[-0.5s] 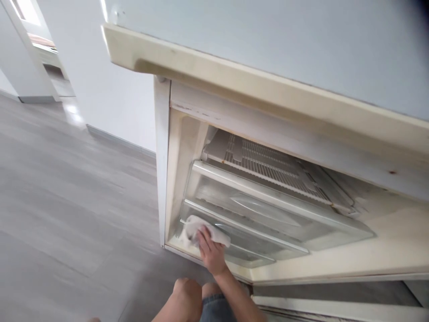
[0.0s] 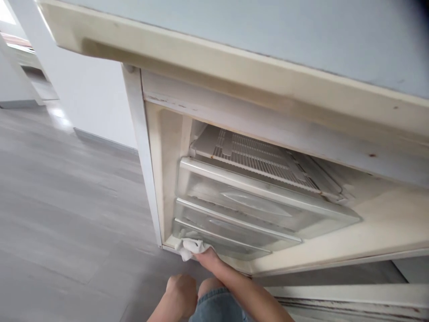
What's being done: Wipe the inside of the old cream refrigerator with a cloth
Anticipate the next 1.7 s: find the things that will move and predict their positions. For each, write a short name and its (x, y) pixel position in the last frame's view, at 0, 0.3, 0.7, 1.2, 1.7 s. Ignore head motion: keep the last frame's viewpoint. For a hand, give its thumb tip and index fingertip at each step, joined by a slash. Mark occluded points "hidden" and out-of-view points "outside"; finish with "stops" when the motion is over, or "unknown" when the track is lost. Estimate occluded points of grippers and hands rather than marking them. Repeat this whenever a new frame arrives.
white cleaning cloth: (191, 248) (218, 257) (237, 261) (236, 253) (251, 259)
left hand: (197, 298)/(194, 295) (201, 296)/(196, 293) (202, 293)/(197, 290) (200, 290)/(195, 287) (204, 291)/(200, 290)
right hand: (198, 254)/(188, 252) (223, 265)/(219, 262) (243, 272)/(228, 262) (243, 265)/(226, 252) (244, 262)/(243, 260)

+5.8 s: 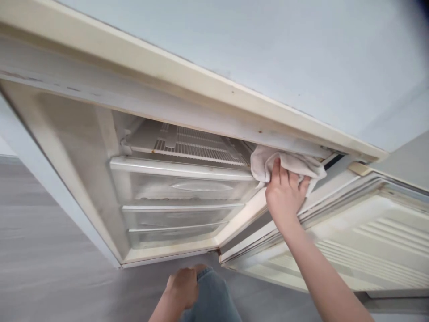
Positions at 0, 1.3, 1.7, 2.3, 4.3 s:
white cleaning cloth: (285, 166) (212, 241) (233, 246) (300, 262) outside
right hand: (273, 178)/(277, 159) (215, 246)/(210, 245) unknown

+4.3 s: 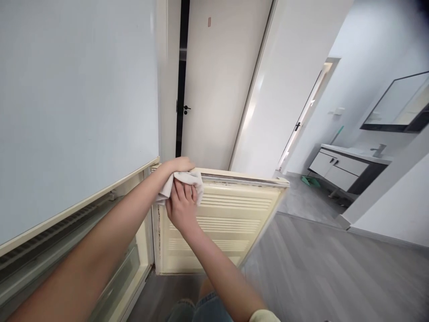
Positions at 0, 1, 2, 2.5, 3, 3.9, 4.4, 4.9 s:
white cleaning cloth: (181, 183) (275, 195) (203, 186) (263, 186) (247, 194) (218, 209) (254, 210) (169, 215)
right hand: (171, 200)/(171, 184) (271, 198)/(279, 191) (198, 195)/(201, 184) (260, 190)/(270, 186) unknown

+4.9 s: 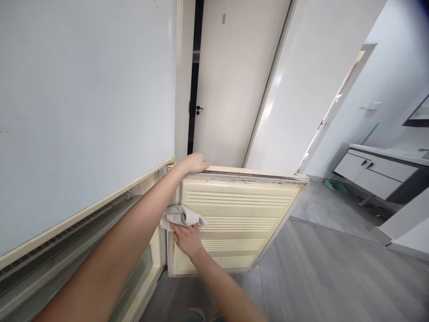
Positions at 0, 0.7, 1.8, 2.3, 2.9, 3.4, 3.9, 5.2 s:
white cleaning cloth: (182, 216) (232, 212) (265, 209) (194, 206) (277, 209) (186, 219) (256, 232) (212, 220)
cream lower refrigerator door: (229, 224) (225, 225) (219, 223) (220, 223) (222, 224) (222, 224) (229, 229) (234, 224)
right hand: (172, 233)/(168, 224) (224, 222)/(226, 213) (257, 212)/(260, 206) (190, 216)/(189, 206) (270, 211)/(278, 203) (175, 237)/(172, 222) (246, 240)/(249, 231) (202, 232)/(199, 221)

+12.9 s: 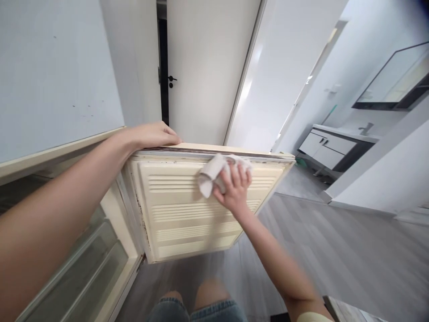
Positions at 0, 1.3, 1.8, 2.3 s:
white cleaning cloth: (221, 173) hidden hidden (288, 145)
cream lower refrigerator door: (201, 204) (201, 192) (212, 199) (209, 206)
left hand: (183, 144)/(183, 149) (178, 140)/(173, 142) (171, 125)/(177, 115) (166, 224)/(172, 220)

